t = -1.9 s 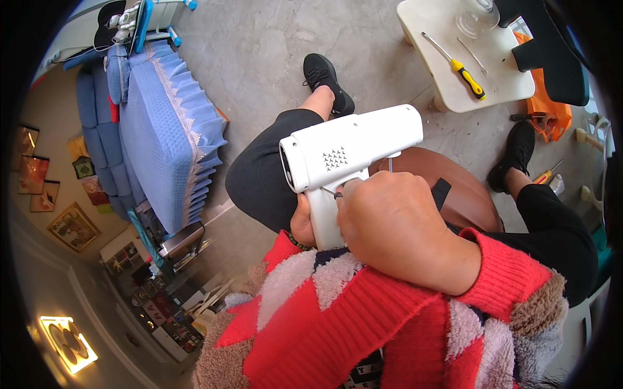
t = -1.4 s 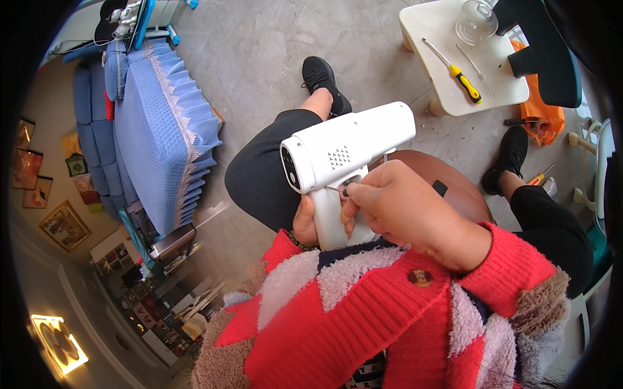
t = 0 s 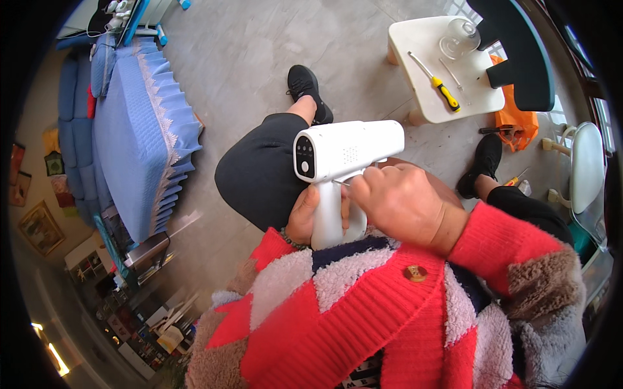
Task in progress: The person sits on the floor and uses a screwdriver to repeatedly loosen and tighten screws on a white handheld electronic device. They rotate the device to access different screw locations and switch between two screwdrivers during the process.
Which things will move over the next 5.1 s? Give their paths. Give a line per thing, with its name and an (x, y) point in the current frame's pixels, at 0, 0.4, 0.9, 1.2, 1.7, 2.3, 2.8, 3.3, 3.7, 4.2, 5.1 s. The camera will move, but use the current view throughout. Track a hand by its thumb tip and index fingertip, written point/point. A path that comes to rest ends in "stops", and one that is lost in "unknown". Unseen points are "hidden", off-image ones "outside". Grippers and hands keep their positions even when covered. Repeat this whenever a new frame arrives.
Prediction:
small black screwdriver: (349, 186) (348, 183) (351, 183) (353, 184) (353, 186) (353, 190) (342, 187) (344, 191) (344, 196) (354, 198) (361, 193)
left hand: (305, 188)/(346, 194) (298, 185)/(338, 189) (300, 178)/(334, 181) (303, 177)/(335, 182) (314, 181)/(348, 187) (276, 179)/(327, 189) (273, 181)/(326, 187) (291, 192)/(335, 188) (294, 199)/(335, 180) (301, 203)/(342, 177) (314, 197)/(350, 195)
right hand: (359, 195)/(368, 195) (344, 187)/(353, 207) (348, 197)/(354, 189) (352, 176)/(351, 201) (363, 197)/(375, 194) (360, 203)/(367, 203) (352, 204)/(362, 204) (356, 194)/(363, 209) (352, 190)/(362, 214) (356, 193)/(366, 226) (361, 194)/(368, 204)

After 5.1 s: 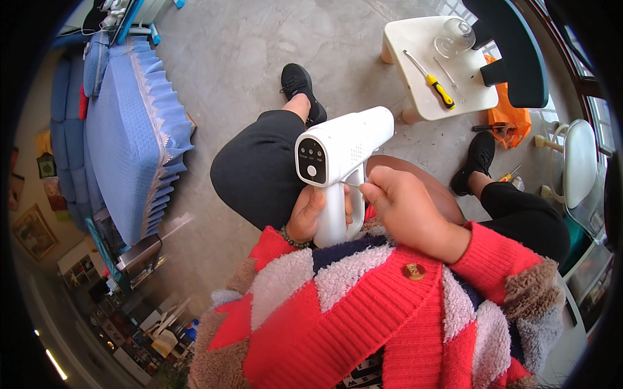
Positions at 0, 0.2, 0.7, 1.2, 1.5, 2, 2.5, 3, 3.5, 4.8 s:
small black screwdriver: (360, 188) (360, 184) (364, 191) (363, 184) (363, 184) (364, 185) (360, 182) (362, 173) (366, 177) (361, 178)
left hand: (313, 193)/(347, 191) (313, 189)/(347, 190) (308, 189)/(347, 189) (309, 184)/(346, 189) (312, 185)/(348, 190) (314, 186)/(349, 190) (305, 175)/(345, 182) (311, 174)/(347, 181) (325, 183)/(353, 186) (333, 186)/(358, 184)
right hand: (361, 188)/(368, 199) (365, 193)/(375, 189) (372, 176)/(382, 216) (366, 190)/(385, 192) (366, 183)/(381, 190) (363, 178)/(369, 198) (368, 187)/(380, 186) (367, 180)/(367, 174) (369, 177)/(373, 186) (364, 177)/(369, 185)

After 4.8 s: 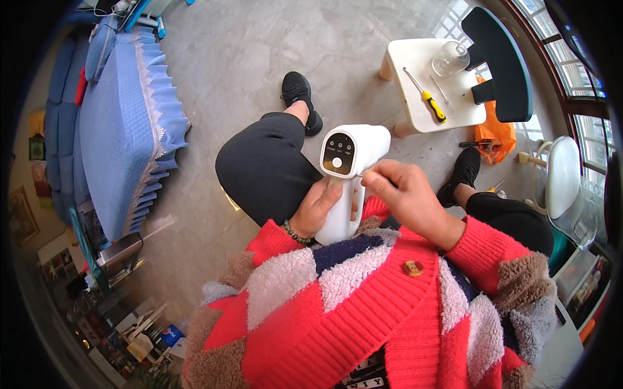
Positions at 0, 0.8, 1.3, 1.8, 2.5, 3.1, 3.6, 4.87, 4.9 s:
small black screwdriver: (364, 176) (377, 182) (366, 181) (362, 178) (362, 180) (359, 178) (357, 179) (373, 183) (379, 185)
left hand: (336, 183)/(356, 185) (328, 183)/(351, 186) (324, 183)/(350, 189) (321, 181)/(349, 186) stops
right hand: (368, 175)/(370, 183) (361, 178)/(376, 162) (371, 174)/(383, 199) (364, 182)/(385, 190) (365, 175)/(375, 195) (358, 173)/(373, 194) (358, 181)/(376, 185) (372, 187)/(385, 181) (381, 188)/(393, 183)

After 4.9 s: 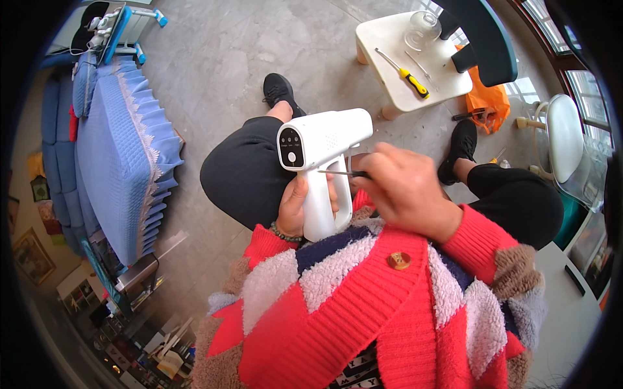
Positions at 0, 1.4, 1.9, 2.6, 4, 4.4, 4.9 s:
white handheld spray gun: (322, 153) (340, 163) (339, 164) (332, 160) (273, 106) stops
small black screwdriver: (356, 174) (378, 225) (376, 215) (380, 193) (445, 71) stops
yellow-handled screwdriver: (404, 72) (404, 72) (404, 72) (404, 72) (399, 74) (359, 160) (356, 156)
left hand: (297, 180)/(332, 177) (329, 237)/(336, 194) (323, 227)/(335, 201) (319, 211)/(336, 192) (248, 93)/(277, 91) (243, 95)/(271, 88) (243, 97)/(275, 87)
right hand: (359, 177)/(370, 170) (381, 216)/(382, 251) (382, 224)/(388, 219) (376, 199)/(407, 194) (408, 82)/(410, 77) (372, 167)/(369, 150) (368, 160)/(364, 147)

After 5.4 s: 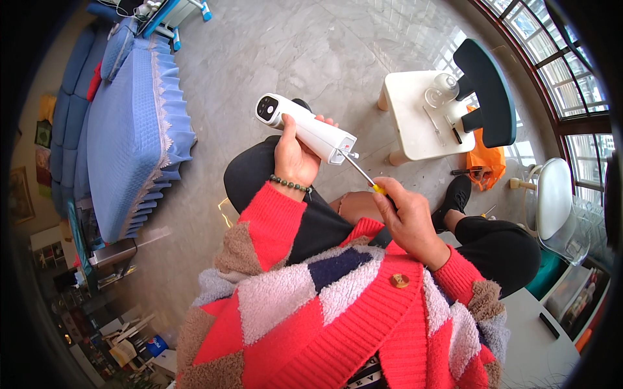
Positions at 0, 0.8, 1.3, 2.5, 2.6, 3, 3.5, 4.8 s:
white handheld spray gun: (305, 127) (306, 127) (326, 130) (307, 121) (310, 122) stops
yellow-handled screwdriver: (377, 189) (377, 189) (364, 184) (378, 185) (378, 185) (385, 182) (371, 182) (363, 167)
left hand: (280, 113)/(311, 114) (280, 113)/(315, 114) (309, 119)/(338, 124) (316, 125)/(319, 111) (315, 124)/(320, 111) (315, 120)/(326, 111) stops
right hand: (376, 198)/(378, 185) (377, 199)/(378, 181) (370, 202)/(371, 180) (377, 198)/(380, 184) (375, 190)/(372, 180) (389, 183)/(376, 183) (372, 193)/(371, 179) (361, 181)/(362, 159)

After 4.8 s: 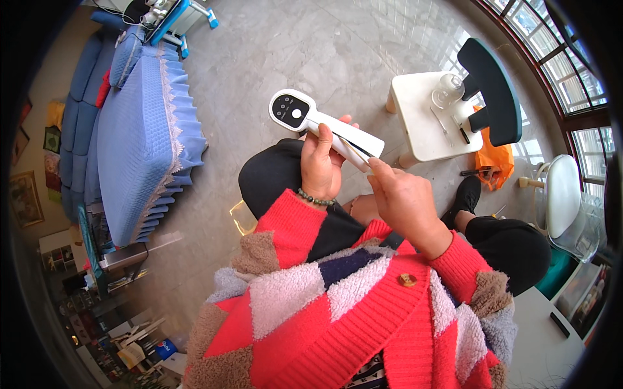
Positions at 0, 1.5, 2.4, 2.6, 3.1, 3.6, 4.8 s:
yellow-handled screwdriver: (373, 168) (395, 170) (358, 155) (369, 158) (341, 168) (344, 167) (347, 159)
left hand: (320, 124)/(333, 114) (333, 121)/(343, 112) (335, 127)/(341, 114) (336, 132)/(332, 115) (328, 129)/(327, 115) (326, 127)/(324, 112) (332, 132)/(334, 112)
right hand: (372, 182)/(371, 160) (391, 177)/(397, 176) (362, 162)/(364, 170) (371, 152)/(358, 168) (331, 174)/(324, 179) (336, 170)/(339, 173) (355, 185)/(358, 175)

